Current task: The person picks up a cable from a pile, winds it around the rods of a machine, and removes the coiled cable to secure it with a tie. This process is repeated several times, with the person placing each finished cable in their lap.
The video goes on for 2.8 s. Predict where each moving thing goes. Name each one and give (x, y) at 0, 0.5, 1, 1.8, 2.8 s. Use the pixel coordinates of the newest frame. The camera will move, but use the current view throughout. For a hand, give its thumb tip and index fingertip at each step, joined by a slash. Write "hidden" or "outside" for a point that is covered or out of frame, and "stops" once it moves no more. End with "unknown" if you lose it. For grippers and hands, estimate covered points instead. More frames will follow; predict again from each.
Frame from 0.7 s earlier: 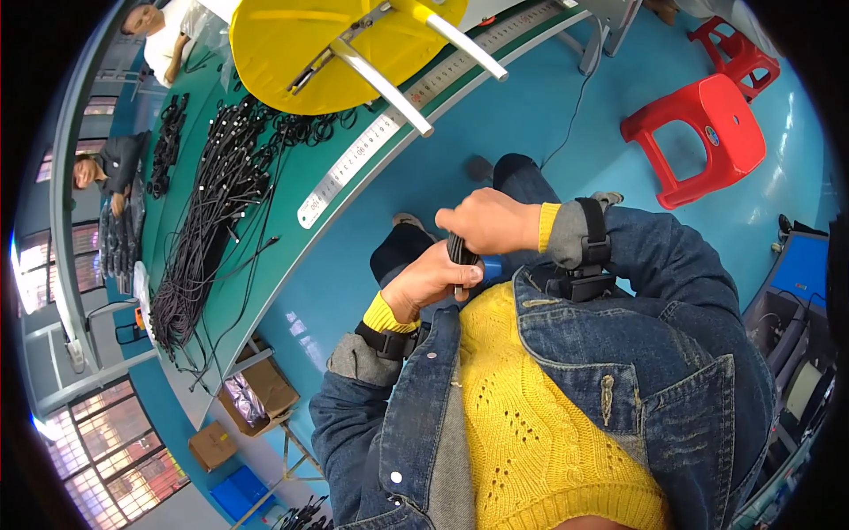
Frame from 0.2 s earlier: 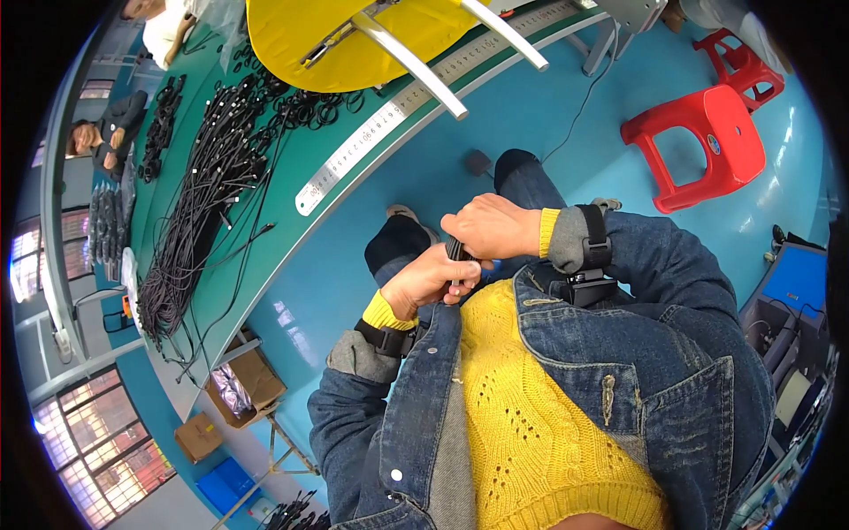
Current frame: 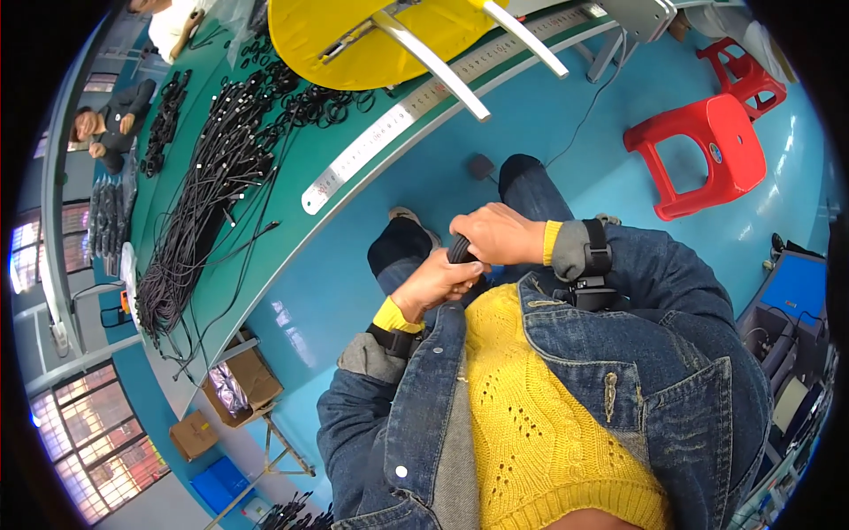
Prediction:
coiled black cable: (460, 253) (437, 257) (350, 220) (395, 218) (448, 221)
small black elastic tie: hidden hidden (357, 114) (434, 192) hidden
left hand: (482, 265)/(485, 270) (462, 261)/(460, 268) (376, 208)/(384, 213) (426, 220)/(433, 222) (430, 234)/(439, 219)
right hand: (469, 247)/(469, 237) (445, 252)/(440, 242) (356, 130)/(366, 126) (452, 209)/(429, 205) (465, 202)/(463, 194)

